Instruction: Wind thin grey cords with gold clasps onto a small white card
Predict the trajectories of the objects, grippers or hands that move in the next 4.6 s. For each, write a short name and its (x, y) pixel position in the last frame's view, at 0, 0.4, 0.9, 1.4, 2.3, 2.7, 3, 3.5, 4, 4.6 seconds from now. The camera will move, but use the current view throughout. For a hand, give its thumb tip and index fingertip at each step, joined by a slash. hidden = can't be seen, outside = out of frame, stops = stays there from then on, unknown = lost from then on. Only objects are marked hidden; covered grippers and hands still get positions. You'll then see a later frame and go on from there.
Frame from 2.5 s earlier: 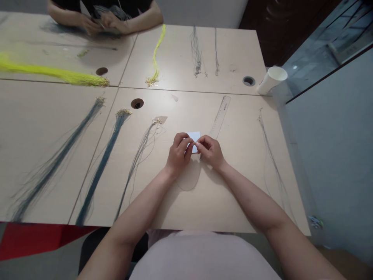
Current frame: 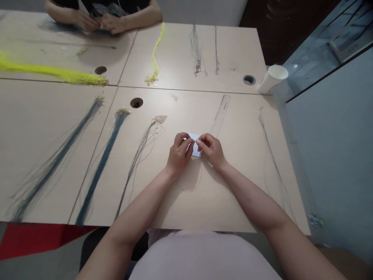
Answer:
small white card: (194, 145) (193, 145) (187, 138) (185, 137) stops

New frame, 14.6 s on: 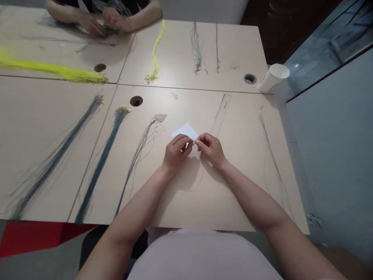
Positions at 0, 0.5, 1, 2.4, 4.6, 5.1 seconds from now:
thin grey cord with gold clasp: (201, 175) (201, 175) (201, 175) (201, 174) (197, 176) (193, 171)
left hand: (191, 144)/(193, 143) (191, 145)/(193, 144) (192, 144)/(193, 142) (193, 143)/(193, 142) (184, 140)/(185, 142) (182, 138)/(182, 141)

